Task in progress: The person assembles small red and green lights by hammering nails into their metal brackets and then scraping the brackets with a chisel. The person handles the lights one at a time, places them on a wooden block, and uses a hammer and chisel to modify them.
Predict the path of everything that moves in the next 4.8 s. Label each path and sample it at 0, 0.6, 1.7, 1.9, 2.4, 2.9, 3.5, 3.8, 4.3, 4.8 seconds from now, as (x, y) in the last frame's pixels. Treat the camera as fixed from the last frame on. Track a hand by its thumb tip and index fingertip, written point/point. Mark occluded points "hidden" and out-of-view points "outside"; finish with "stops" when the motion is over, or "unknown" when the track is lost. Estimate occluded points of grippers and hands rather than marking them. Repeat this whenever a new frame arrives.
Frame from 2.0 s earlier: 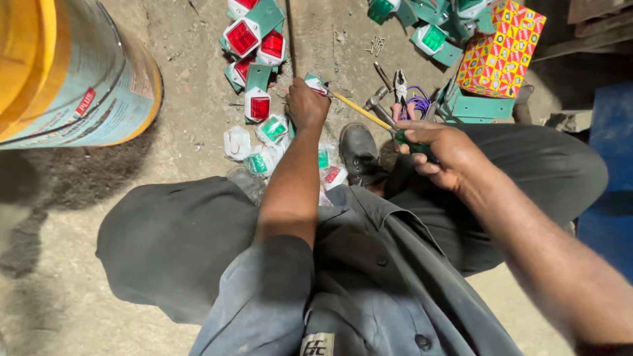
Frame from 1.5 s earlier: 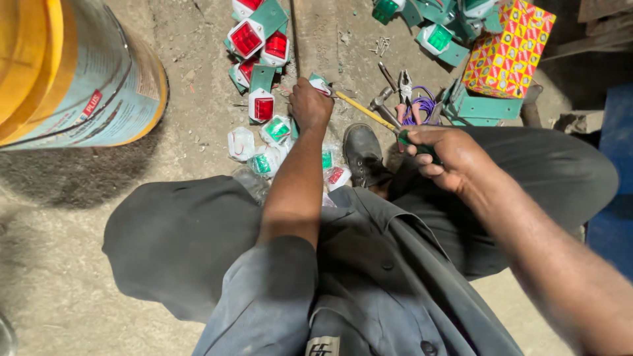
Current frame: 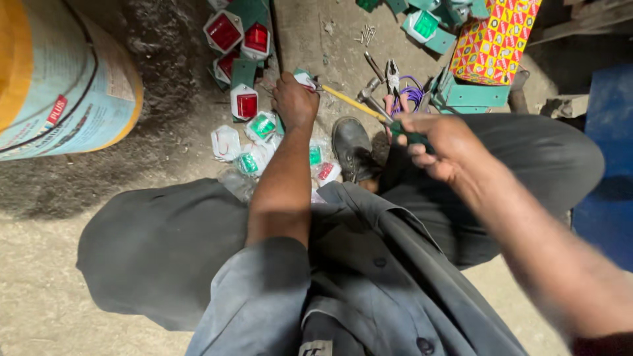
yellow-shaft screwdriver with green handle: (376, 116) (371, 122) (368, 112) (366, 115) (372, 113) (363, 108) (366, 118) stops
right hand: (394, 133)/(391, 116) (396, 137)/(391, 116) (393, 133)/(386, 121) (390, 137)/(382, 123) (394, 126)/(388, 108) (388, 129)/(379, 118) (389, 139)/(380, 124) (385, 136)/(377, 122) (387, 132)/(384, 111) (384, 137)/(380, 124)

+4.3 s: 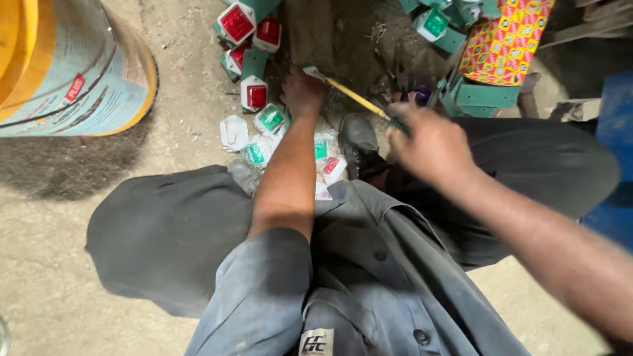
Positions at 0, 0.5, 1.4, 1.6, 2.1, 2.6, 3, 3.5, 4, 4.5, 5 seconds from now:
yellow-shaft screwdriver with green handle: (376, 110) (375, 114) (627, 106) outside (630, 57) (615, 45) (597, 38) (461, 52) (382, 94) (374, 145) (368, 122)
red light on green bracket: (313, 74) (314, 76) (312, 75) (358, 64) (465, 24) stops
red light on green bracket: (236, 24) (236, 24) (236, 24) (236, 24) (236, 24) (258, 27) outside (270, 30) (316, 77) (316, 88) (317, 93)
left hand: (322, 81)/(298, 71) (323, 82)/(301, 73) (327, 78)/(324, 75) (379, 72)/(376, 71) (329, 42)/(322, 39) (271, 42)/(239, 19) (289, 20)/outside (288, 49)/(256, 19) (323, 87)/(295, 56) (323, 89)/(313, 78) (330, 99)/(314, 85)
right hand: (398, 132)/(396, 112) (394, 138)/(391, 124) (625, 127)/outside outside outside (632, 133)/(631, 116) (622, 121)/(627, 109) (503, 101)/(506, 79) (408, 131)/(407, 109) (394, 169)/(393, 149) (400, 156)/(400, 135)

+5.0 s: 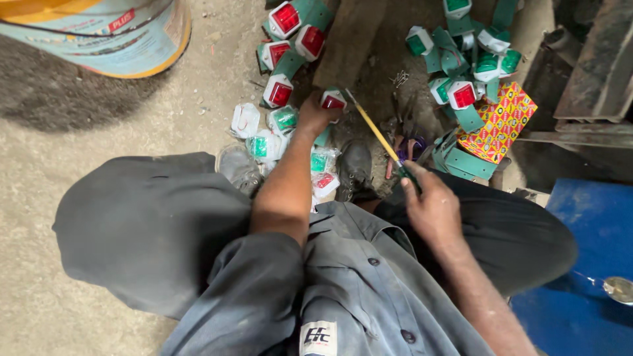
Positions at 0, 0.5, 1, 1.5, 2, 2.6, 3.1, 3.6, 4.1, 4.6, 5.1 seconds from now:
yellow-shaft screwdriver with green handle: (384, 142) (379, 146) (379, 146) (378, 146) (378, 145) (377, 141) (380, 133) (379, 129) (393, 120) stops
left hand: (342, 113)/(330, 96) (348, 104)/(328, 84) (350, 103)/(326, 85) (351, 102)/(326, 86) (352, 103)/(326, 86) (351, 104)/(326, 87) (349, 103)/(324, 88) (344, 101)/(328, 91) (339, 101)/(328, 89) (347, 106)/(325, 93) (341, 105)/(324, 91)
right hand: (404, 181)/(408, 163) (400, 181)/(404, 163) (400, 183)/(402, 165) (400, 182)/(401, 164) (401, 182)/(402, 165) (402, 182)/(401, 163) (406, 169)/(411, 151) (412, 152)/(418, 143) (425, 148)/(431, 131) (420, 152)/(434, 140) (417, 153)/(436, 151)

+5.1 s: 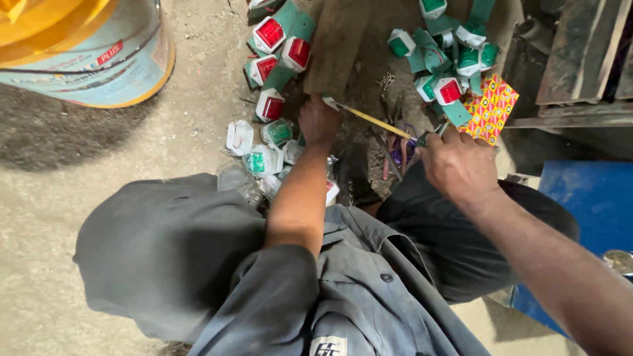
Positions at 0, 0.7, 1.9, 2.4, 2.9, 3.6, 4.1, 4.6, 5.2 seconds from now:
yellow-shaft screwdriver with green handle: (394, 130) (391, 143) (392, 141) (390, 139) (388, 140) (395, 129) (389, 128) (394, 125) (389, 129)
left hand: (336, 111)/(318, 98) (339, 109)/(321, 101) (336, 105)/(319, 98) (337, 107)/(321, 98) (340, 106)/(320, 100) (347, 110)/(324, 101) (342, 111)/(325, 104) (349, 114)/(337, 100) (354, 118)/(330, 104)
right hand: (421, 155)/(439, 152) (409, 160)/(403, 160) (420, 172)/(415, 153) (421, 169)/(414, 148) (420, 168)/(411, 145) (421, 149)/(414, 136) (414, 144)/(407, 133) (423, 134)/(418, 127) (419, 151)/(413, 137)

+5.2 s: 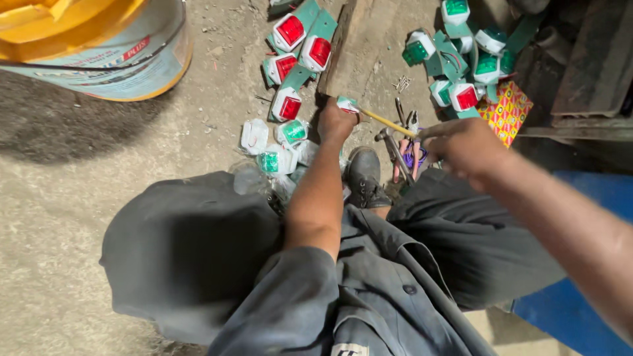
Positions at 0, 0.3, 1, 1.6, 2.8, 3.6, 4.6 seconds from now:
yellow-shaft screwdriver with green handle: (404, 131) (404, 130) (402, 133) (404, 130) (411, 137) (404, 131) (404, 147)
right hand: (433, 154)/(426, 140) (441, 162)/(428, 134) (435, 157)/(423, 143) (435, 154)/(427, 140) (435, 153)/(429, 139) (433, 159)/(424, 143) (425, 175)/(423, 157)

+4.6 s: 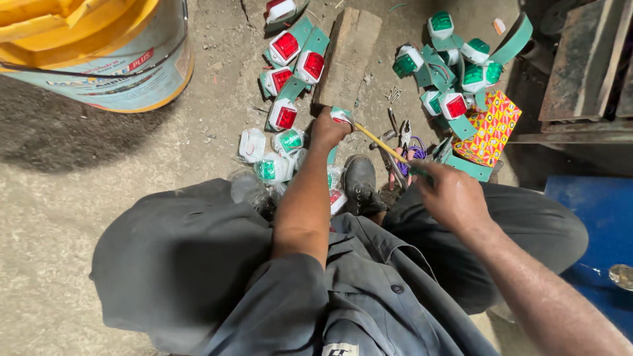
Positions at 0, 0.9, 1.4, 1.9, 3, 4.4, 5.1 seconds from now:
yellow-shaft screwdriver with green handle: (396, 155) (387, 153) (392, 143) (390, 144) (388, 150) (453, 100) (481, 76)
red light on green bracket: (341, 118) (339, 115) (338, 115) (340, 114) (336, 117) (380, 104) (391, 108)
left hand: (354, 128)/(336, 112) (352, 127)/(332, 113) (352, 125)/(332, 111) (355, 125)/(336, 110) (351, 126)/(330, 112) (380, 90)/(379, 87) (382, 135)/(388, 120)
right hand: (416, 181)/(414, 165) (419, 189)/(403, 166) (421, 168)/(409, 152) (415, 173)/(411, 155) (412, 176)/(403, 155) (404, 137)/(416, 134) (436, 119)/(447, 109)

